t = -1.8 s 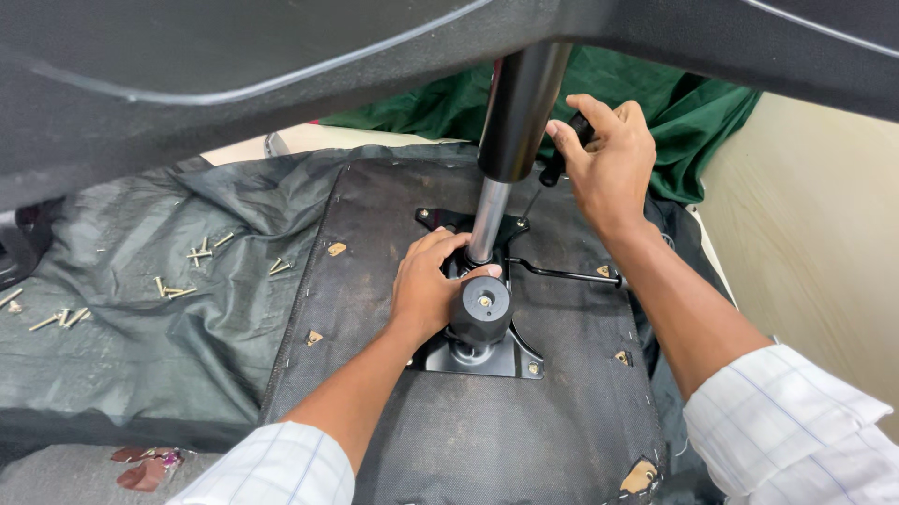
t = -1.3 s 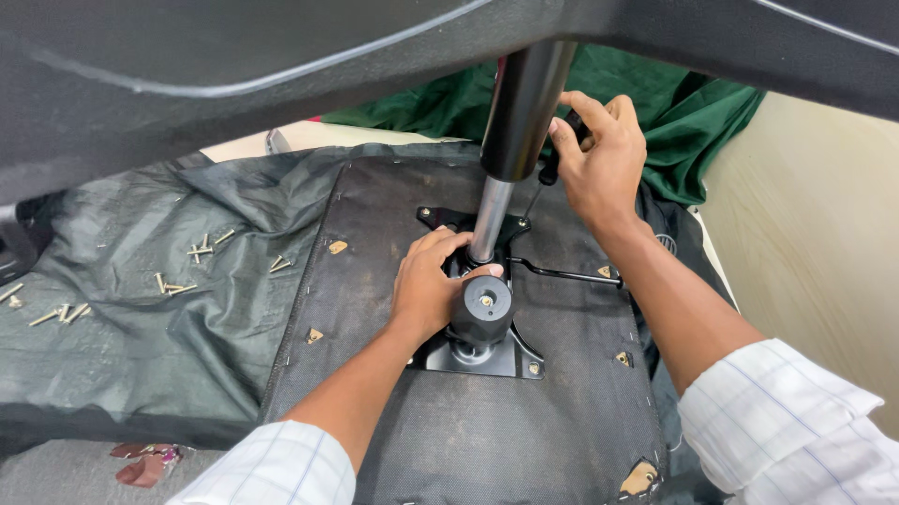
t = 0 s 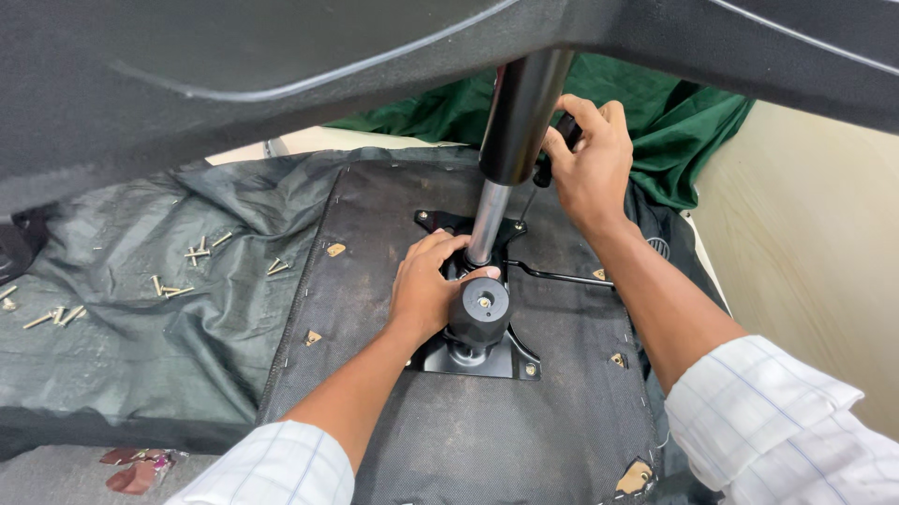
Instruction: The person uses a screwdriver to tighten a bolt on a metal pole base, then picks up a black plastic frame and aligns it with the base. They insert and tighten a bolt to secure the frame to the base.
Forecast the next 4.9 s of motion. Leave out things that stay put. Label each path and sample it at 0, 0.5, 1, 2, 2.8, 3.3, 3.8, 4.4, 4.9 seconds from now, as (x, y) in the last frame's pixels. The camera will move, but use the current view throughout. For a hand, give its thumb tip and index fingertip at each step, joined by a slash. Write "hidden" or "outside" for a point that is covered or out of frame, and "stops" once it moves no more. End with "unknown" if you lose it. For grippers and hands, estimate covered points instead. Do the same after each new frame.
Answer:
right hand: (542, 132)/(557, 108) (537, 136)/(552, 100) (547, 131)/(555, 89) (567, 136)/(581, 96) (551, 124)/(560, 82) (550, 121)/(568, 102) (567, 132)/(568, 95) (577, 125)/(591, 92) (565, 125)/(568, 88)

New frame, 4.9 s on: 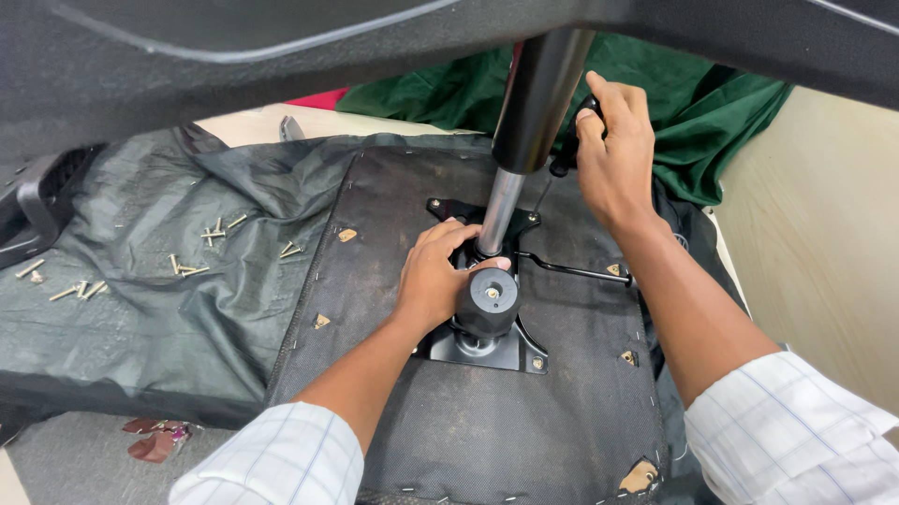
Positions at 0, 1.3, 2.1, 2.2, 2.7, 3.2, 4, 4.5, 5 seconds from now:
right hand: (586, 114)/(591, 75) (571, 112)/(573, 81) (578, 110)/(588, 83) (594, 124)/(591, 91) (587, 118)/(594, 89) (577, 120)/(591, 100) (587, 133)/(595, 81) (589, 131)/(598, 86) (596, 125)/(608, 77)

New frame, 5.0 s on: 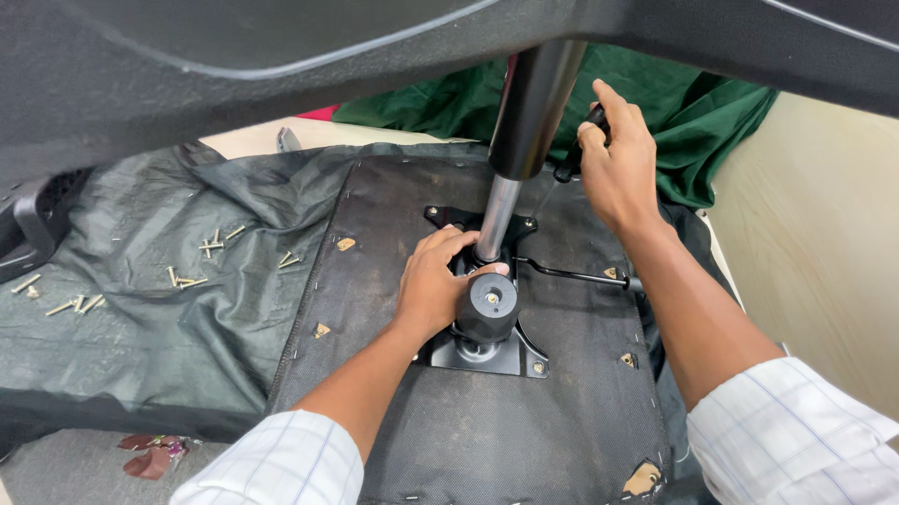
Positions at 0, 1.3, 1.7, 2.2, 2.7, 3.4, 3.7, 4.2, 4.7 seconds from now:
right hand: (587, 125)/(597, 78) (585, 128)/(591, 78) (574, 123)/(585, 93) (569, 135)/(587, 110) (583, 135)/(604, 102) (570, 129)/(590, 98) (589, 121)/(595, 84) (574, 119)/(587, 92) (570, 123)/(587, 97)

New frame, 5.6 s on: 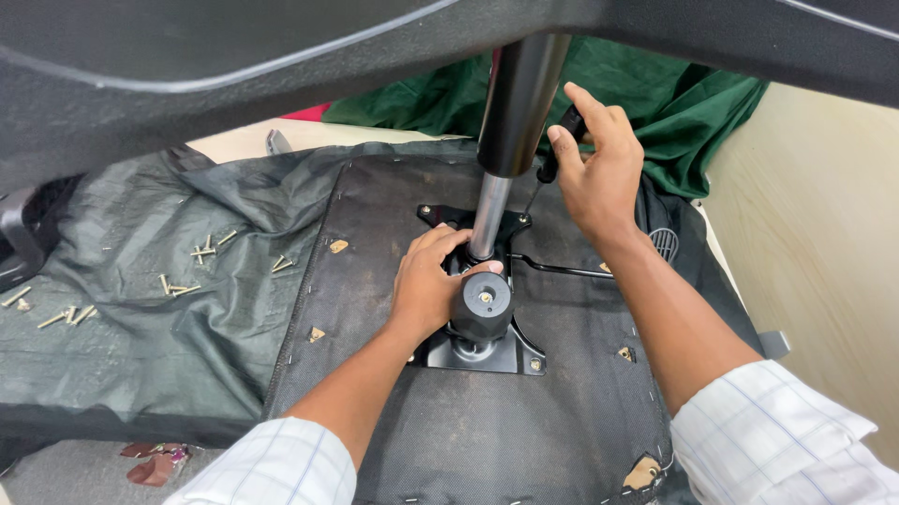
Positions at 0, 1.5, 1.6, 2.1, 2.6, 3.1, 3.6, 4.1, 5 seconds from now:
black-handled screwdriver: (553, 159) (564, 156) (563, 158) (564, 160) (579, 179) (604, 242) (531, 312) (564, 320) (431, 301)
left hand: (502, 271)/(466, 234) (499, 272)/(469, 236) (500, 271)/(469, 236) (502, 272)/(470, 236) (497, 271)/(467, 215) (438, 327)/(423, 298) (394, 335)/(398, 310) (394, 347)/(398, 334) (400, 360)/(411, 346)
right hand: (554, 134)/(569, 89) (580, 130)/(580, 88) (579, 127)/(583, 83) (570, 130)/(587, 85) (558, 168)/(573, 177) (575, 193)/(587, 212) (513, 329)/(520, 310) (536, 297)/(570, 242) (405, 290)/(453, 250)

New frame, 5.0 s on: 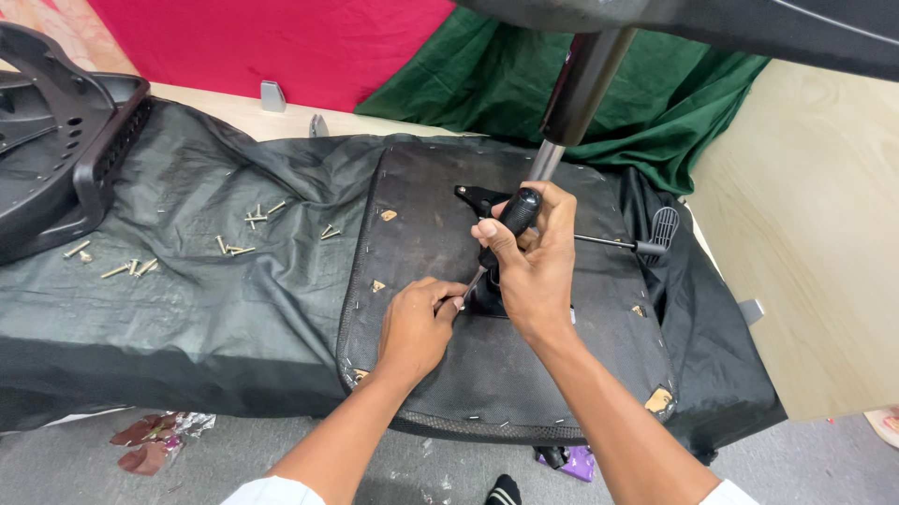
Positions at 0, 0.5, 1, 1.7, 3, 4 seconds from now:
black-handled screwdriver: (504, 233) (491, 236) (493, 237) (545, 242) (622, 256) (626, 242)
left hand: (458, 300)/(466, 290) (464, 309)/(468, 290) (471, 302)/(468, 291) (504, 305)/(497, 293) (574, 310)/(571, 300) (576, 295)/(572, 291)
right hand: (484, 223)/(523, 191) (498, 213)/(492, 173) (495, 221)/(495, 178) (538, 250)/(556, 184) (638, 260)/(622, 219) (634, 245)/(639, 187)

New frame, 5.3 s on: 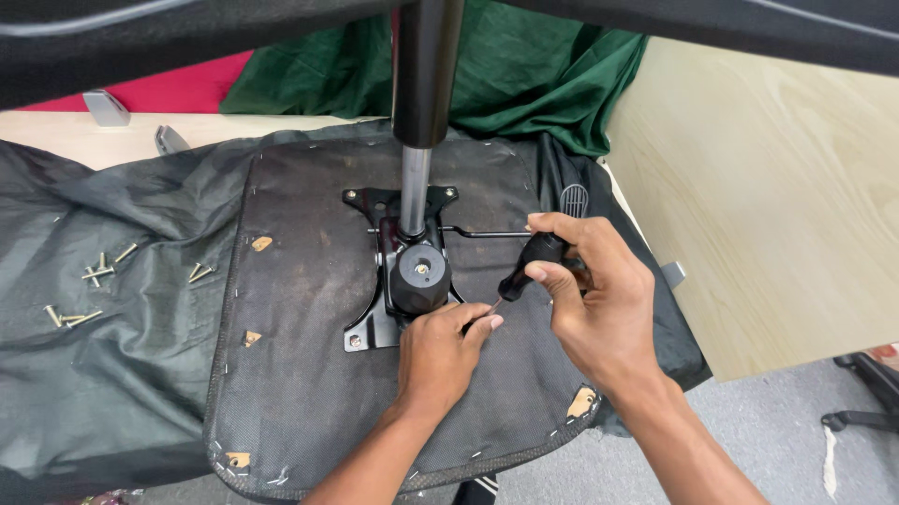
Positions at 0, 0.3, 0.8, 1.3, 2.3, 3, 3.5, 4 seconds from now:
black-handled screwdriver: (527, 268) (508, 262) (506, 264) (532, 263) (270, 300) outside outside outside
left hand: (499, 320)/(490, 309) (495, 317)/(487, 310) (493, 314)/(490, 305) (496, 349)/(493, 317) (261, 340)/(264, 335) outside outside outside
right hand: (531, 263)/(533, 220) (507, 265)/(498, 225) (495, 254)/(504, 210) (516, 250)/(547, 203) (236, 310)/(259, 295) outside outside outside

